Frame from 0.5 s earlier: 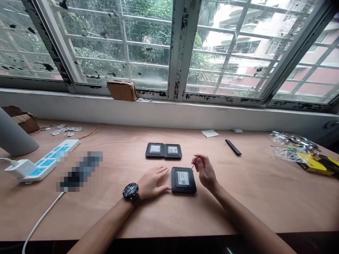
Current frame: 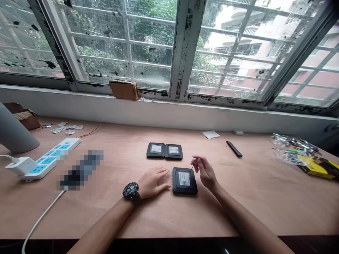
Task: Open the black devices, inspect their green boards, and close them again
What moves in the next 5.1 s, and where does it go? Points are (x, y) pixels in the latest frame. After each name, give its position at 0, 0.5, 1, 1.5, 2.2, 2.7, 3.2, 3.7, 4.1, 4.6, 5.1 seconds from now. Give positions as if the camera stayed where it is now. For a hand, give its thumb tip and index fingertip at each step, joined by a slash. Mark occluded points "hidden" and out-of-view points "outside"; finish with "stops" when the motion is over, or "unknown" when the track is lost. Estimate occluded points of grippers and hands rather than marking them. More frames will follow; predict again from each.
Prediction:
black device with white label: (184, 181) (184, 181) (184, 181) (184, 181) (180, 184) (147, 176) (135, 150) (148, 149) (161, 148) stops
black device with white label: (174, 151) (174, 151) (174, 151) (174, 151) (174, 151) (174, 151) (174, 151) (184, 174) (184, 181) (183, 181) (186, 185)
black device with white label: (156, 150) (156, 150) (156, 150) (156, 150) (156, 150) (156, 150) (156, 150) (164, 150) (178, 150) stops
small red-handled screwdriver: (193, 164) (186, 161) (179, 162) (202, 151) hidden hidden (206, 165) (206, 165) (206, 165) (206, 165) hidden
left hand: (171, 187)/(172, 172) (167, 181)/(168, 174) (164, 178)/(165, 175) (169, 180)/(179, 172) (180, 201)/(187, 190) (152, 189)/(157, 175) (141, 158)/(141, 148) (152, 158)/(158, 151) (166, 158)/(172, 151) (174, 172)/(176, 162) (184, 189)/(179, 166)
right hand: (198, 161)/(193, 158) (191, 154)/(191, 154) (182, 158)/(177, 157) (199, 151)/(201, 150) (194, 169)/(192, 169) (197, 164)/(195, 165) (174, 166)/(172, 153) (189, 199)/(183, 180) (190, 209)/(183, 187) (202, 164)/(199, 152) (199, 165)/(199, 167)

